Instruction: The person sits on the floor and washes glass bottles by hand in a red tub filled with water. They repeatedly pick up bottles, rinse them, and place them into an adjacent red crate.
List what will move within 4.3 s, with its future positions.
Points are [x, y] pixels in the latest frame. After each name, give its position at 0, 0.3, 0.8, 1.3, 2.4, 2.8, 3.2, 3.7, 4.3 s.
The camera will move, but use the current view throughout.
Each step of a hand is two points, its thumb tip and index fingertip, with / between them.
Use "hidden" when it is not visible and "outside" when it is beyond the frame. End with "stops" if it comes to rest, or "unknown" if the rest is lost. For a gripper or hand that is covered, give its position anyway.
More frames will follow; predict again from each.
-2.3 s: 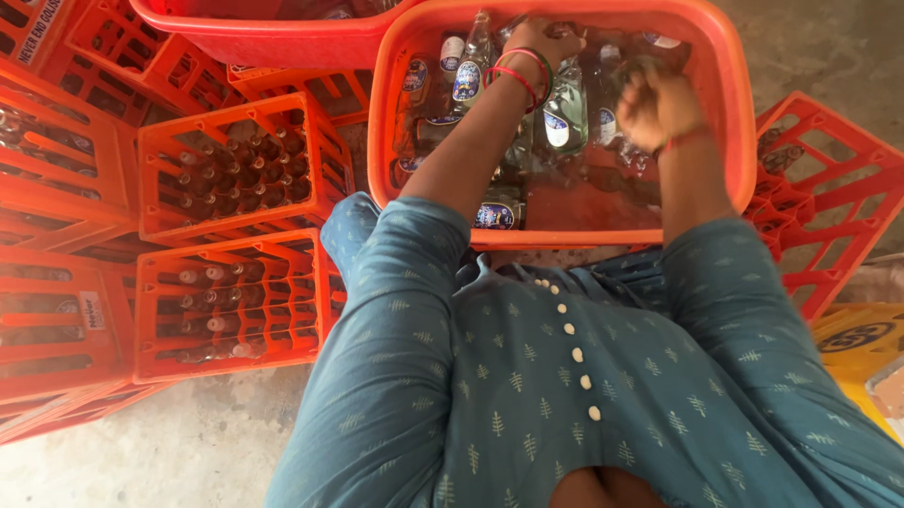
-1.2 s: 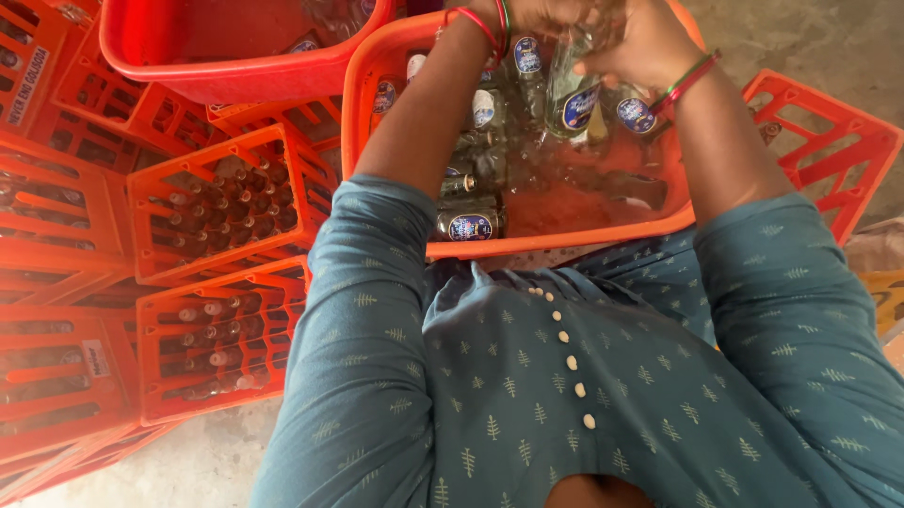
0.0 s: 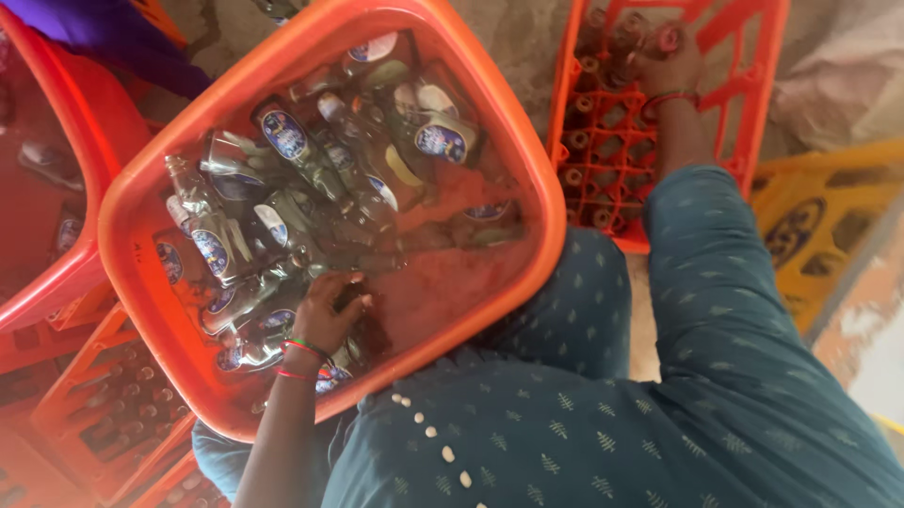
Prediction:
clear glass bottle with blue label: [643, 45] [611, 46] hidden hidden hidden hidden hidden hidden hidden
greenish glass bottle with blue and white labels: hidden hidden hidden [396, 227] [338, 232] [329, 263] [328, 272] [331, 274] [360, 253]
left hand: [365, 301]/[356, 276] [370, 292]/[363, 267] [374, 289]/[364, 263] [394, 243]/[383, 215] [322, 229]/[314, 217] [310, 256]/[308, 251] [314, 278]/[300, 263] [319, 283]/[305, 268] [364, 252]/[342, 235]
right hand: [638, 43]/[662, 23] [595, 61]/[625, 31] [559, 16]/[559, 12] [354, 232]/[361, 234] [349, 228]/[343, 197] [389, 229]/[384, 220] [701, 146]/[708, 146] [841, 155]/[850, 163] [348, 81]/[350, 71]

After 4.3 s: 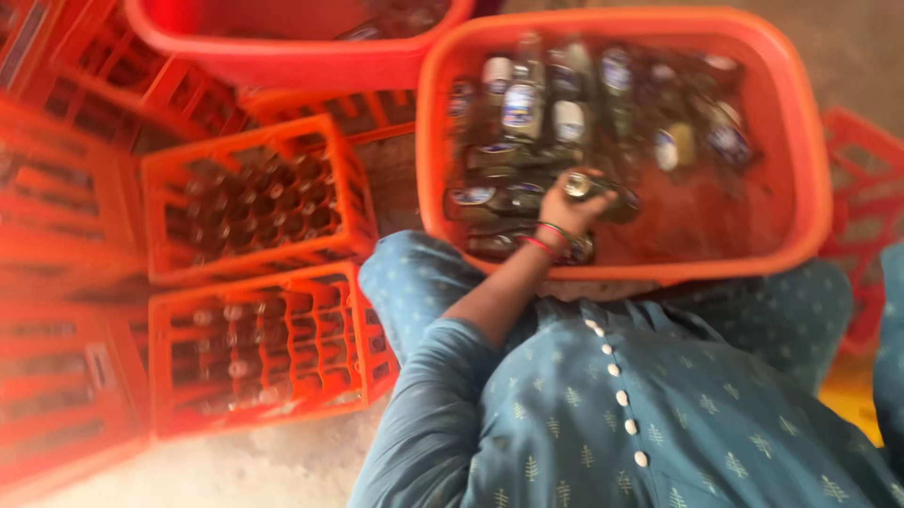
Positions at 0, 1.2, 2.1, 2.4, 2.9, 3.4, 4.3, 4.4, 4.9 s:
greenish glass bottle with blue and white labels: [605, 196] [587, 196] [648, 179] [651, 182] [684, 174] [651, 183] [670, 172] [645, 171] [676, 172]
left hand: [613, 196]/[599, 176] [580, 174]/[542, 156] [596, 137]/[588, 146] [610, 144]/[592, 141] [633, 146]/[608, 140] [607, 119]/[589, 121] [617, 131]/[602, 126] [601, 122]/[587, 122] [618, 117]/[592, 135]
right hand: [715, 74]/[714, 70] [614, 101]/[614, 94] [718, 155]/[689, 164] [709, 159]/[679, 176] [722, 164]/[691, 163] [711, 155]/[677, 171] [711, 156]/[681, 163] [705, 160]/[676, 169] [741, 164]/[724, 157]

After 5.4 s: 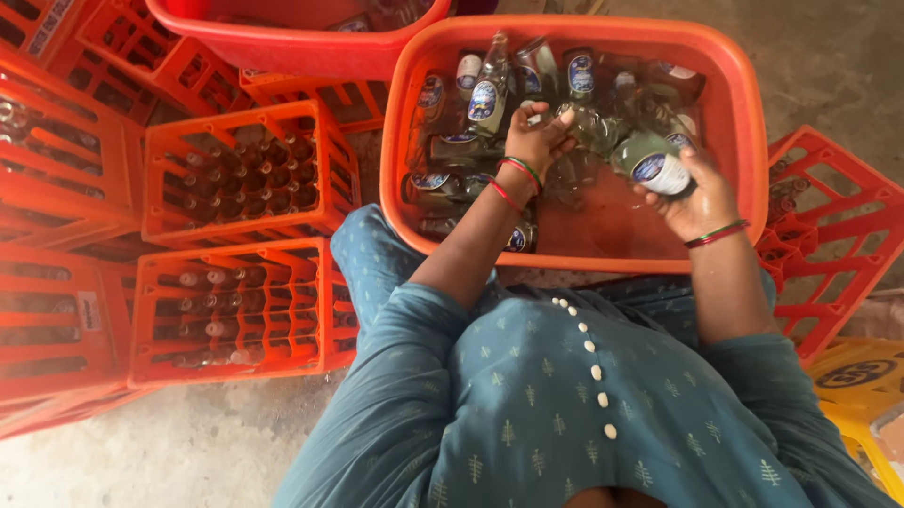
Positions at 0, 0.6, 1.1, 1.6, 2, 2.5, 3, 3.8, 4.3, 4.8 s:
greenish glass bottle with blue and white labels: [633, 150] [621, 167] [630, 156] [632, 153] stops
left hand: [565, 117]/[546, 110] [569, 112]/[574, 116] [572, 119]/[582, 129] [571, 125]/[582, 139] [570, 123]/[581, 137] [571, 123]/[584, 140] stops
right hand: [692, 149]/[668, 141] [672, 151]/[637, 162] [688, 135]/[662, 151] [682, 137]/[689, 145] [677, 143]/[687, 145] [680, 140]/[689, 145] [682, 140]/[691, 143] [685, 137]/[698, 141] [736, 118]/[694, 135] [684, 146]/[700, 136]

